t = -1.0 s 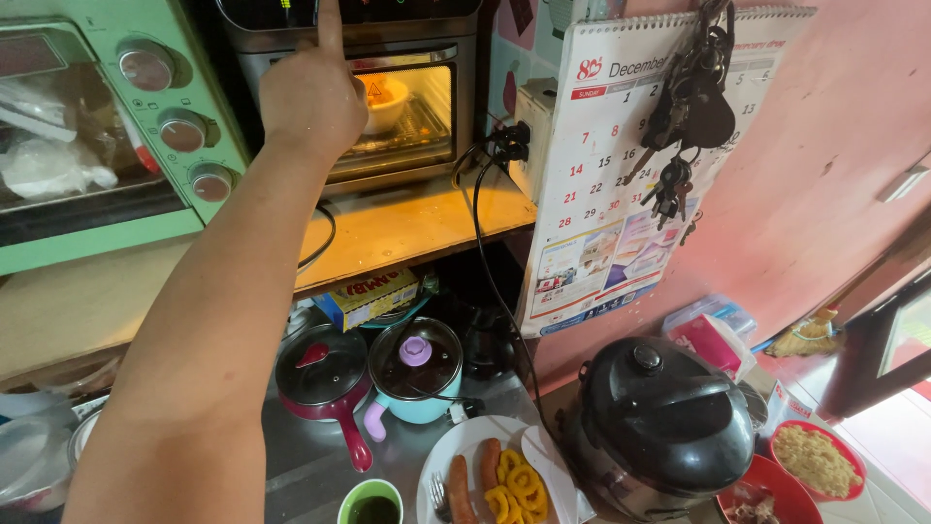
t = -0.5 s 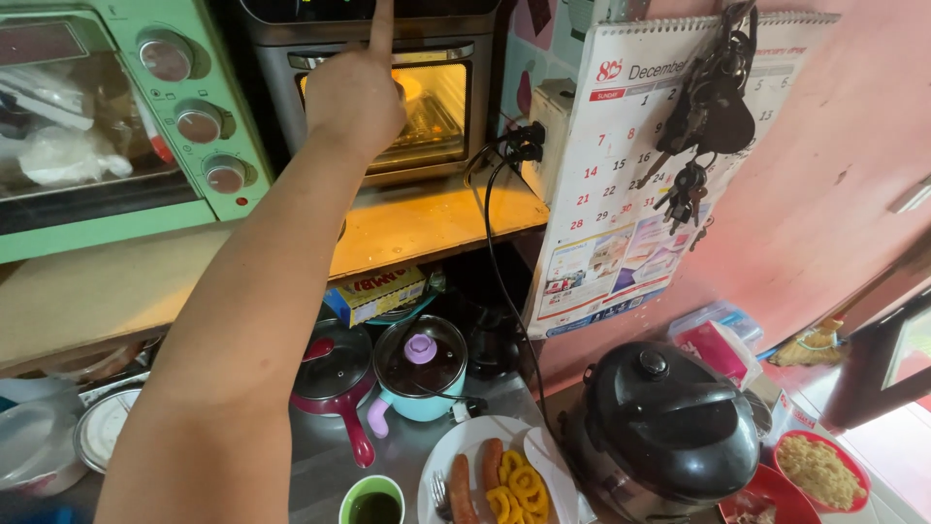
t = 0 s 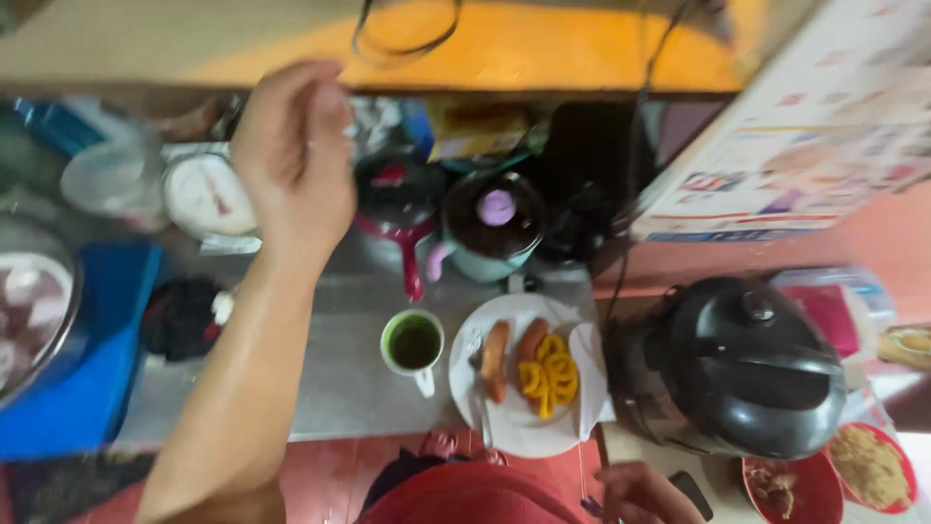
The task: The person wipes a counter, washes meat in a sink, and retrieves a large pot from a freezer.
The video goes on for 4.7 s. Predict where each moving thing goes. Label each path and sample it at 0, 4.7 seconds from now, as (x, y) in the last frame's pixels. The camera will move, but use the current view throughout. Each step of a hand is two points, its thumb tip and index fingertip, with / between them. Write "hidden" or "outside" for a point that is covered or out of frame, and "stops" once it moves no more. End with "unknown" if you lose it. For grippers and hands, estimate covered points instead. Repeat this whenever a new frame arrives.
white mug with green interior: (413, 346) (499, 489)
dark wiping cloth: (182, 319) (324, 375)
left hand: (325, 94)/(332, 73) (338, 404)/(344, 365)

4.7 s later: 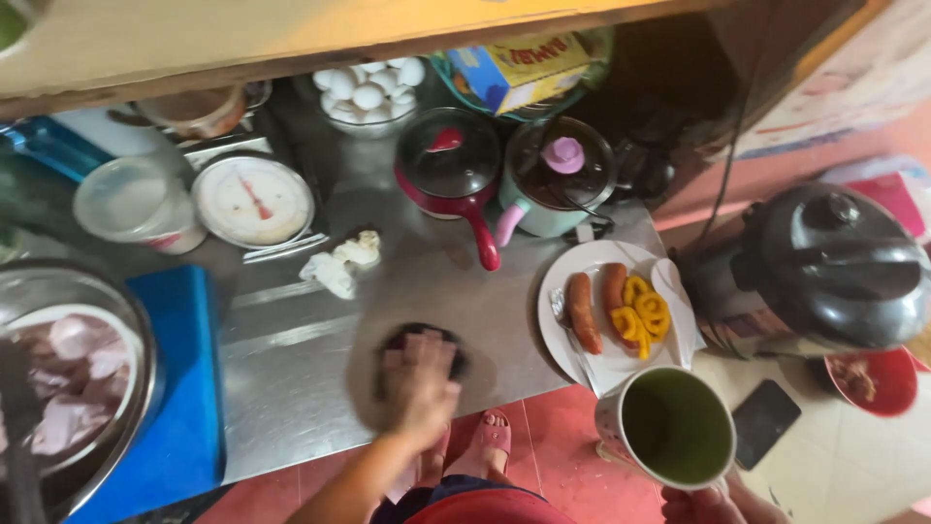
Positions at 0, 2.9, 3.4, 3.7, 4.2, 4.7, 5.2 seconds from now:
dark wiping cloth: (420, 361) hidden hidden hidden hidden (165, 347) hidden
steel kitchen knife: (17, 429) (17, 429) (17, 429) (4, 397) (76, 412) (45, 390) outside
left hand: (450, 385)/(448, 346) outside outside outside outside outside outside

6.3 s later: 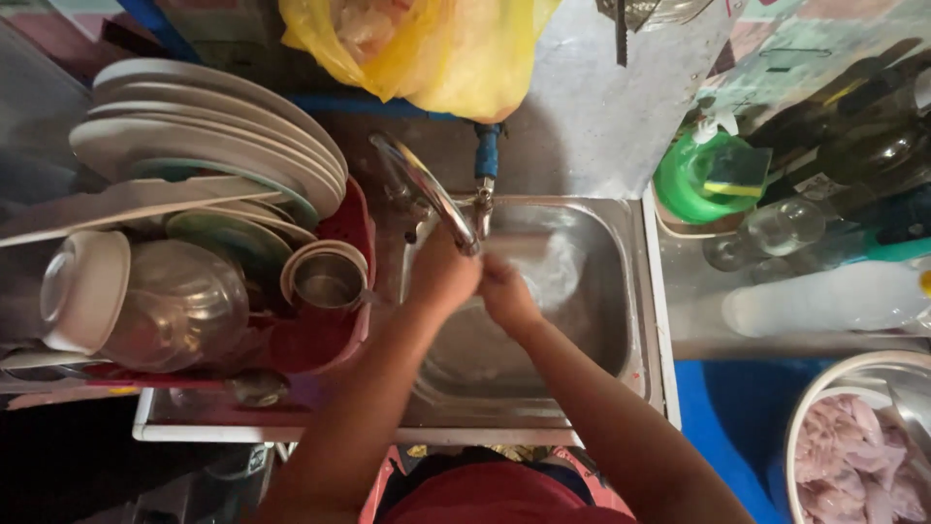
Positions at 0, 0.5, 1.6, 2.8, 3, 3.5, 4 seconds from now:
clear round plastic container: (521, 269) (507, 261) (498, 293) (485, 286) (486, 286) (505, 272) (484, 297)
left hand: (475, 240)/(466, 235) (522, 280)/(483, 238) (456, 286)/(463, 265) (454, 261)/(462, 237) (447, 257)/(456, 232) (475, 252)/(470, 251) (474, 249)/(475, 250)
right hand: (476, 278)/(468, 277) (533, 268)/(528, 277) (475, 268)/(481, 272) (511, 259)/(513, 259) (530, 249)/(525, 264) (463, 295)/(461, 271) (505, 319)/(509, 318)

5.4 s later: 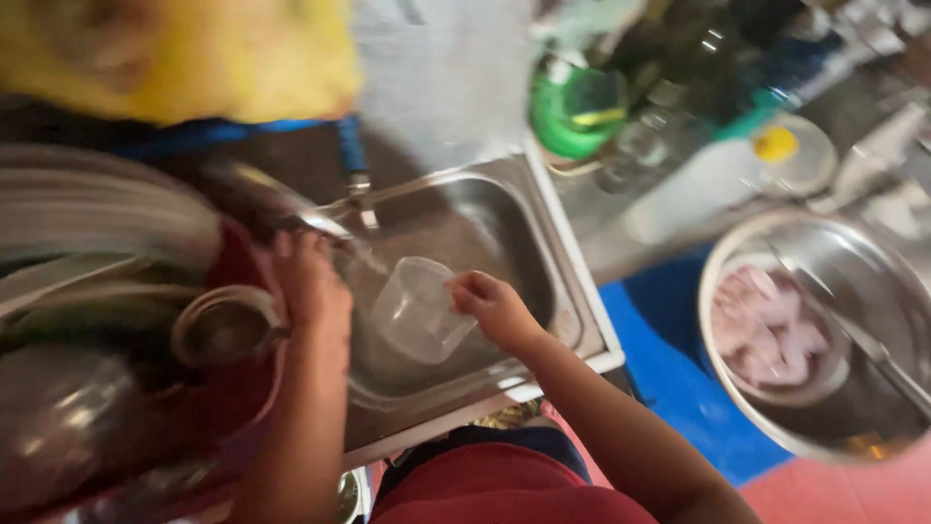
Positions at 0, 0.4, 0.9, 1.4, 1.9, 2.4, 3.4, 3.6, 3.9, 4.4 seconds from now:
clear round plastic container: (422, 309) (482, 325) (633, 265) (643, 282) (649, 291) (669, 309) (680, 309) (680, 309) (671, 308) (665, 315)
large steel bowl: (818, 335) (818, 335) (818, 335) (818, 335) (818, 335) (861, 320) stops
white perforated strainer plate: (778, 329) (778, 329) (778, 329) (778, 329) (778, 329) (816, 317) stops
raw chicken pieces: (767, 327) (767, 327) (767, 327) (755, 318) (840, 321) (840, 321) (802, 304) (850, 295) (809, 283) (647, 300)
left hand: (315, 225)/(298, 226) (477, 272)/(475, 259) (619, 310)/(613, 304) (640, 331)/(634, 331) (628, 332)/(630, 342) (655, 349)/(653, 359) (638, 339)/(653, 310) (640, 325)/(642, 287) (630, 319)/(635, 274) (628, 320)/(625, 276)
right hand: (455, 290)/(450, 288) (527, 298)/(516, 290) (724, 339)/(753, 282) (721, 328)/(725, 293) (708, 393)/(732, 351) (765, 410)/(772, 381) (802, 331)/(809, 295) (851, 322)/(855, 289) (788, 318)/(795, 285) (640, 307)/(632, 279)

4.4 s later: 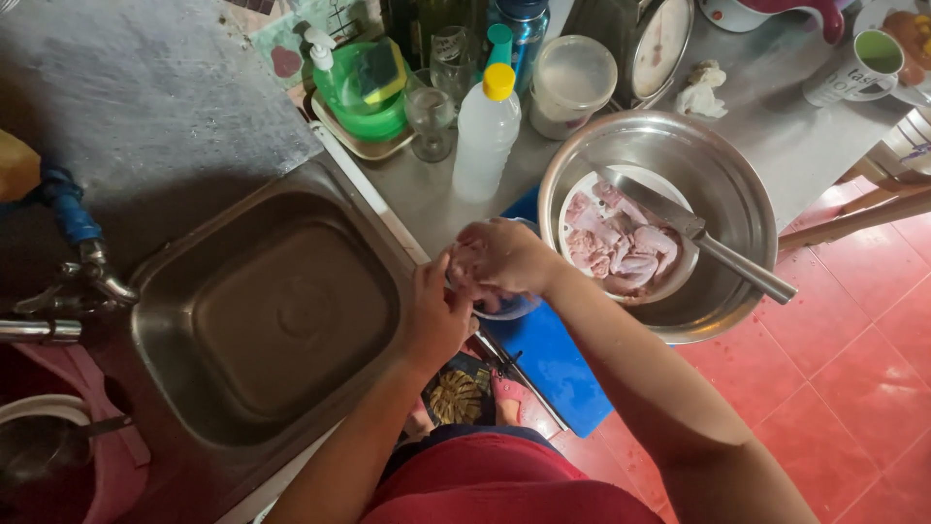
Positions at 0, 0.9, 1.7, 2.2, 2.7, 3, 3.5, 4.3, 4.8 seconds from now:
raw chicken pieces: (477, 268) (503, 270) (503, 270) (522, 267) (499, 267) (514, 284) (505, 283) (518, 271) (499, 275)
left hand: (466, 293)/(450, 251) (499, 297)/(490, 296) (485, 275)/(485, 259) (467, 263)/(474, 248) (484, 283)/(480, 258) (510, 265)/(530, 221) (502, 251)/(504, 241) (526, 282)/(513, 278) (473, 257)/(480, 237)
right hand: (473, 276)/(463, 250) (581, 272)/(602, 234) (633, 236)/(654, 219) (558, 217)/(561, 194) (492, 297)/(489, 284) (539, 275)/(530, 268) (568, 244)/(576, 208) (622, 236)/(631, 194) (506, 281)/(497, 263)

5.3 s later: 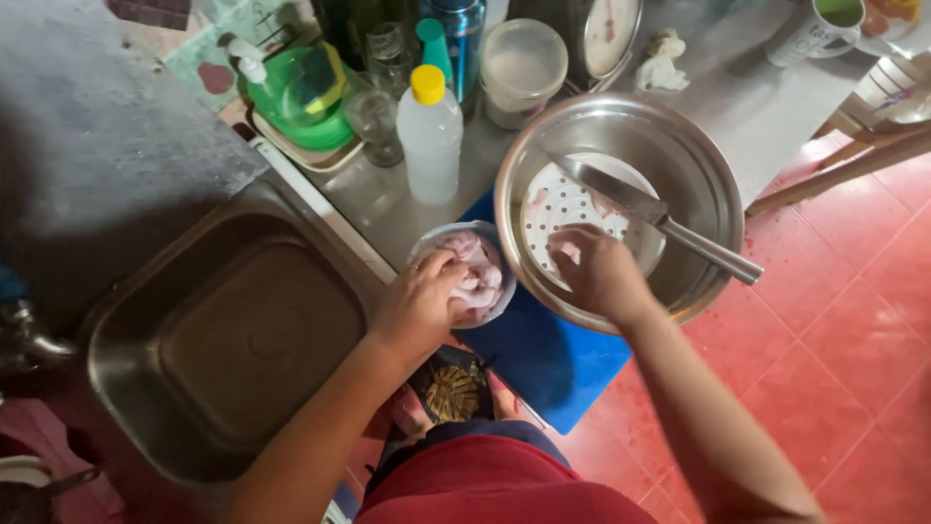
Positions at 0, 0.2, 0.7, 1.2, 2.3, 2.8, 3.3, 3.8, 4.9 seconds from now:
clear round plastic container: (463, 275) (467, 274) (463, 264) (463, 264) (463, 264) (463, 264) (465, 273) (466, 270) (497, 262)
raw chicken pieces: (468, 272) (489, 278) (464, 261) (464, 261) (464, 261) (464, 261) (462, 274) (464, 273) (498, 261)
left hand: (463, 300)/(464, 267) (494, 265)/(497, 242) (558, 207)/(549, 204) (565, 243)/(564, 240) (576, 251)/(573, 253) (507, 225)/(512, 218) (432, 266)/(439, 244) (446, 266)/(454, 263) (271, 331)/(263, 327)
right hand: (550, 259)/(554, 238) (558, 278)/(593, 203) (576, 255)/(573, 233) (602, 303)/(598, 292) (622, 279)/(631, 275) (621, 225)/(622, 219) (488, 311)/(476, 291) (480, 300)/(460, 267) (332, 353)/(338, 310)

